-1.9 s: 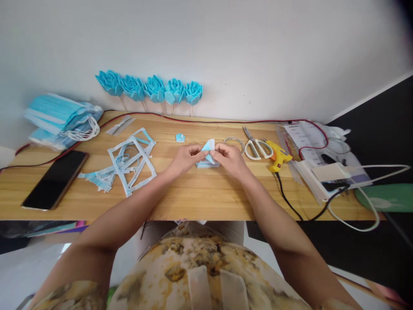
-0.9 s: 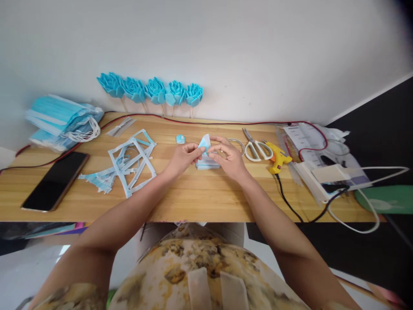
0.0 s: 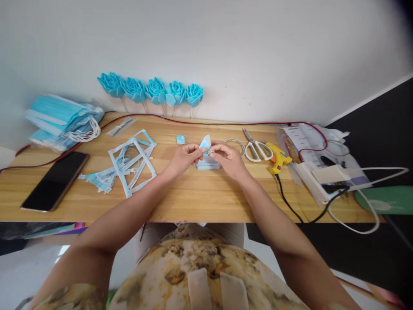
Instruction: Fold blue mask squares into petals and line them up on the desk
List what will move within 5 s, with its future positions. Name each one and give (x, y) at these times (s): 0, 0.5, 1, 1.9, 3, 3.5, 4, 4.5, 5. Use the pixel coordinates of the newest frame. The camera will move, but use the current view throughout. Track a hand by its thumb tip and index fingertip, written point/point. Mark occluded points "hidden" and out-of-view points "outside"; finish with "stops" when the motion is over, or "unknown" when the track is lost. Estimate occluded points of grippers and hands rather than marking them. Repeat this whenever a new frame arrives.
blue mask square: (205, 145) (207, 146) (206, 147) (207, 156) (207, 154) (208, 156) (206, 157) (208, 153) (210, 158)
right hand: (209, 155)/(209, 154) (210, 153)/(211, 146) (208, 154)/(207, 143) (213, 153)/(208, 154) (217, 147)/(209, 144) (211, 152)/(214, 157) (211, 153)/(214, 157) (214, 149)/(210, 145) (211, 152)/(213, 154)

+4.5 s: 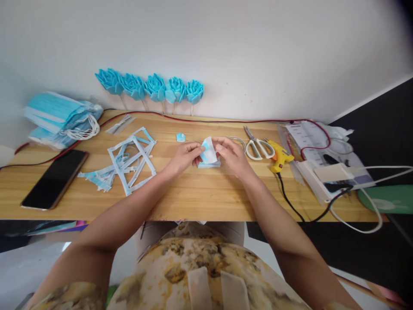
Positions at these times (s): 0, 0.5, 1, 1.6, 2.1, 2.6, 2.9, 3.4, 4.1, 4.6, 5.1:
left hand: (207, 148)/(202, 157) (210, 151)/(204, 160) (209, 148)/(205, 155) (208, 149)/(204, 156) (208, 146)/(206, 152) (208, 149)/(207, 150) (208, 149)/(206, 150) (210, 149)/(205, 155) (205, 145)/(205, 148) (205, 145)/(208, 147) (207, 147)/(209, 149)
right hand: (215, 147)/(211, 143) (212, 150)/(214, 152) (212, 149)/(213, 149) (212, 151)/(208, 151) (212, 151)/(204, 148) (214, 152)/(203, 147) (216, 147)/(211, 138) (213, 151)/(208, 139) (206, 154)/(203, 153) (209, 150)/(209, 151) (210, 151)/(211, 147)

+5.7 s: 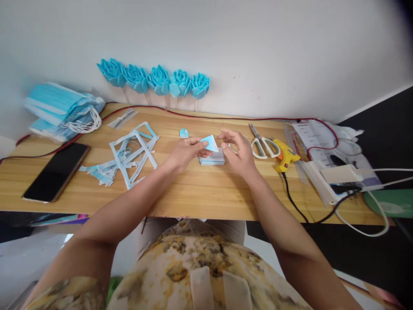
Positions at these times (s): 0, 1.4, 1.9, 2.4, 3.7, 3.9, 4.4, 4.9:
right hand: (222, 146)/(219, 132) (216, 148)/(216, 135) (216, 147)/(216, 148) (216, 148)/(216, 141) (217, 148)/(214, 136) (216, 148)/(213, 137) (218, 146)/(214, 137) (217, 145)/(212, 142)

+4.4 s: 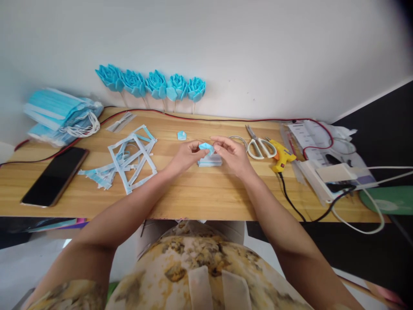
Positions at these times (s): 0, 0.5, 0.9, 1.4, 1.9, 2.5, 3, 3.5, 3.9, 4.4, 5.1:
blue mask square: (206, 149) (207, 150) (207, 151) (208, 151) (206, 148) (206, 147) (206, 146) (206, 145) (205, 146) (207, 148) (201, 141)
left hand: (213, 151)/(206, 153) (212, 151)/(205, 154) (212, 154)/(202, 158) (212, 152)/(204, 157) (211, 147)/(199, 154) (210, 148)/(203, 153) (212, 149)/(203, 154) (212, 150)/(205, 155) (211, 150)/(204, 153) (211, 147)/(205, 152) (204, 142)/(197, 148)
right hand: (214, 147)/(210, 139) (214, 147)/(209, 144) (211, 150)/(213, 155) (214, 146)/(214, 155) (211, 152)/(212, 157) (211, 152)/(215, 158) (214, 149)/(213, 153) (213, 149)/(215, 155) (212, 150)/(213, 155) (212, 152)/(215, 155) (234, 143)/(229, 142)

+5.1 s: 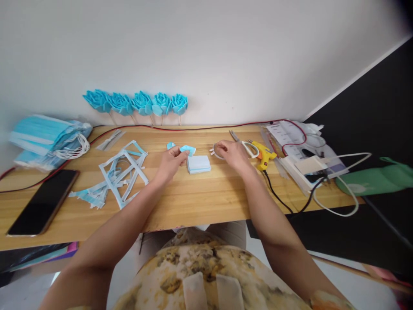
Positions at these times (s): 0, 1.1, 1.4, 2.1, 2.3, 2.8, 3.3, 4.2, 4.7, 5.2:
right hand: (219, 148)/(215, 148) (217, 150)/(215, 152) (216, 146)/(214, 148) (203, 156)/(196, 157) (202, 157)/(196, 157) (200, 158)/(193, 158) (201, 158)/(195, 153) (199, 157)/(194, 147) (201, 157)/(198, 148) (200, 154)/(200, 156)

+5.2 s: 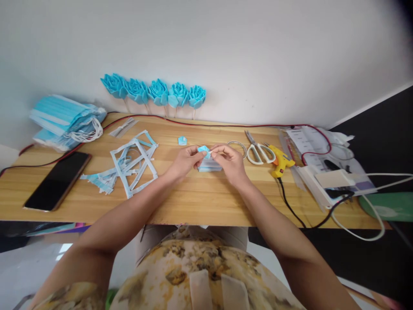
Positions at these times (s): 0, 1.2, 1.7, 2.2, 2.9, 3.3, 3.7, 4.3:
blue mask square: (204, 150) (203, 150) (204, 150) (207, 155) (210, 151) (213, 153) (214, 157) (210, 150)
left hand: (208, 152)/(201, 159) (208, 152)/(200, 159) (206, 152)/(202, 158) (208, 152)/(201, 160) (210, 154)/(205, 157) (213, 156)/(206, 160) (213, 160)/(206, 164) (212, 154)/(204, 158)
right hand: (213, 153)/(213, 154) (213, 155)/(209, 157) (213, 156)/(207, 156) (215, 153)/(214, 144) stops

